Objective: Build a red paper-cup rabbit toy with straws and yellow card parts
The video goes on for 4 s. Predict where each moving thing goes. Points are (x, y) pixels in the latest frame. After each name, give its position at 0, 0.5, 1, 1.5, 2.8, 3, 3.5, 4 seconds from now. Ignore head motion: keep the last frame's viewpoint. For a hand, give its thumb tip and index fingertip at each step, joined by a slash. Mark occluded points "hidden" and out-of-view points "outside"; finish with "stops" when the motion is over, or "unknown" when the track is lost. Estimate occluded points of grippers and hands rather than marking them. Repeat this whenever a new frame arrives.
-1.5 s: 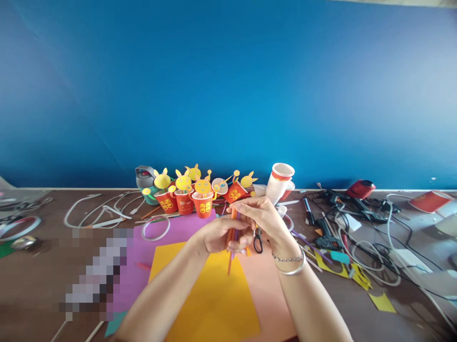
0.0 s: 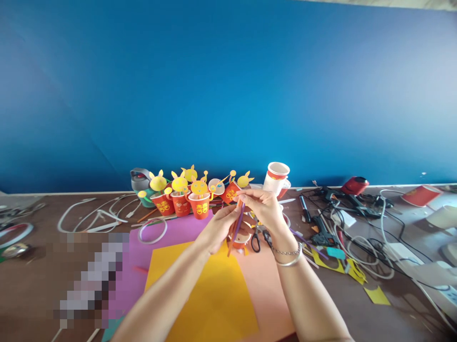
bunch of orange and purple straws: (236, 226) (240, 231) (242, 230) (239, 228) (229, 212) stops
left hand: (247, 207)/(250, 213) (253, 216)/(253, 220) (251, 212)/(253, 218) (252, 214)/(250, 218) (238, 204)/(238, 203) (240, 204)/(239, 204) (246, 210)/(241, 211) (244, 207)/(241, 209)
right hand: (240, 195)/(235, 193) (241, 195)/(238, 194) (243, 194)/(239, 193) (242, 193)/(238, 192) (273, 220)/(269, 222) (283, 209)/(284, 211) (258, 223)/(260, 219) (261, 223)/(257, 224)

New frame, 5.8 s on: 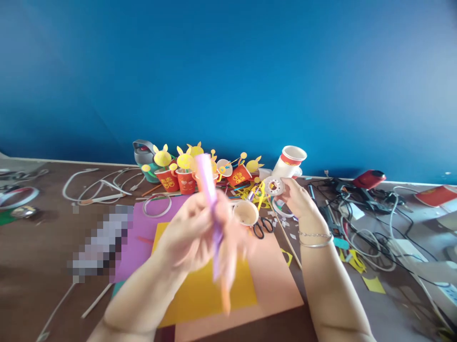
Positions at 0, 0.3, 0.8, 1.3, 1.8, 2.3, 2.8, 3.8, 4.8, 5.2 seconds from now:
bunch of orange and purple straws: hidden (242, 195) (234, 181) (245, 185) (252, 199) (253, 196) (249, 188) (259, 198) (247, 190) (244, 190)
small roll of clear tape: (275, 186) (266, 182) (267, 182) (262, 188) (261, 192) (258, 189) (261, 189) (257, 189) stops
right hand: (281, 178)/(271, 182) (274, 178)/(263, 173) (275, 180)/(266, 177) (268, 188)/(257, 188) (263, 195)/(253, 191) (261, 191)/(256, 190) (264, 193)/(262, 194) (262, 190)/(256, 194) (261, 192)/(257, 191) (264, 194)/(259, 190)

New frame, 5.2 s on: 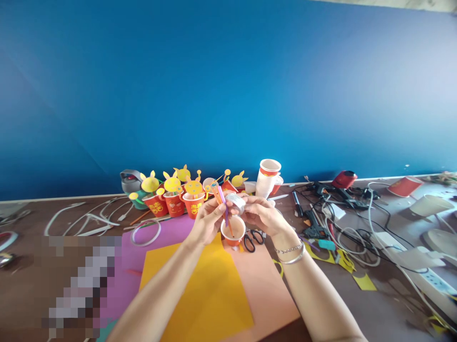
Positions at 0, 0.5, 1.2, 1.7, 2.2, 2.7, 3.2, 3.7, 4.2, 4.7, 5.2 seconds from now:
bunch of orange and purple straws: (224, 206) (225, 207) (223, 205) (223, 205) (230, 208) stops
left hand: (226, 205)/(230, 206) (226, 209)/(233, 209) (225, 209)/(230, 209) (226, 206)/(231, 207) (233, 214)/(240, 218) (231, 213)/(238, 214) (232, 214)/(239, 215) (232, 214)/(238, 217) (231, 213)/(235, 217) stops

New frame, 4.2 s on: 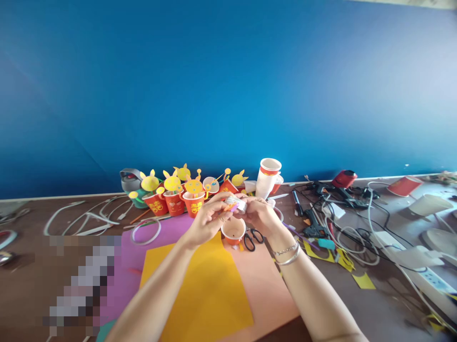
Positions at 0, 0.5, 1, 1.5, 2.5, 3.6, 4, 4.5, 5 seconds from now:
bunch of orange and purple straws: (231, 208) (233, 207) (230, 208) (231, 207) (218, 203) (228, 213) (229, 211) (229, 215) (231, 216)
small roll of clear tape: (238, 202) (236, 201) (236, 201) (232, 198) (228, 196) (238, 208) (238, 208) (240, 210) (242, 210)
left hand: (232, 212)/(235, 216) (231, 212)/(233, 215) (230, 210)/(235, 213) (228, 209)/(234, 208) (220, 197)/(222, 199) (240, 208)/(239, 209) (241, 213)/(240, 213) (240, 214)/(241, 215) (244, 215)/(243, 215)
right hand: (246, 208)/(240, 207) (242, 208)/(238, 205) (243, 208)/(237, 204) (240, 201)/(243, 208) (252, 195)/(246, 193) (241, 201)/(246, 205) (240, 202)/(248, 207) stops

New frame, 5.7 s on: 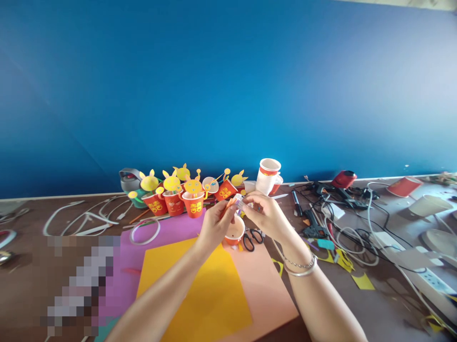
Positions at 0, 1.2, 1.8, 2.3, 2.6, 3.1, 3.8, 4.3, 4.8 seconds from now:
bunch of orange and purple straws: (232, 206) (237, 221) (237, 221) (223, 235) (225, 237) (228, 231) (221, 225) (225, 215) (225, 224)
left hand: (237, 204)/(233, 218) (247, 222)/(236, 234) (244, 218)/(243, 234) (246, 222)/(249, 230) (248, 221)/(248, 229) (245, 223)/(244, 234) (238, 207)/(238, 211) (233, 202)/(232, 201) (238, 210)/(232, 204)
right hand: (242, 205)/(241, 206) (240, 199)/(239, 211) (240, 197)/(240, 211) (238, 201)/(238, 213) (236, 202)/(238, 212) (236, 200)/(238, 213) (232, 216)/(233, 217) (237, 214)/(242, 212) (238, 216)/(241, 213)

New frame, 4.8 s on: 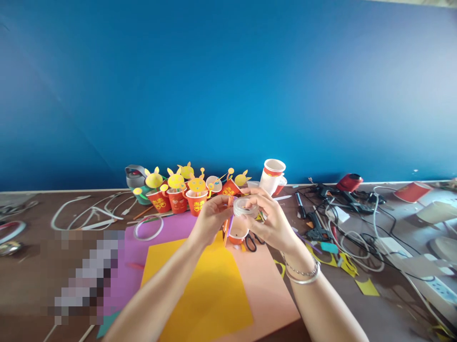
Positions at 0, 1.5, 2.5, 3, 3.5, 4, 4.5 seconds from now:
small roll of clear tape: (245, 206) (255, 205) (250, 202) stops
left hand: (243, 210)/(236, 204) (232, 201)/(229, 203) (236, 200)/(235, 205) (237, 201)/(236, 203) (233, 201)/(230, 201) (234, 202)/(233, 204) (237, 206)/(234, 204)
right hand: (242, 216)/(245, 213) (249, 213)/(257, 212) (243, 209)/(249, 208) stops

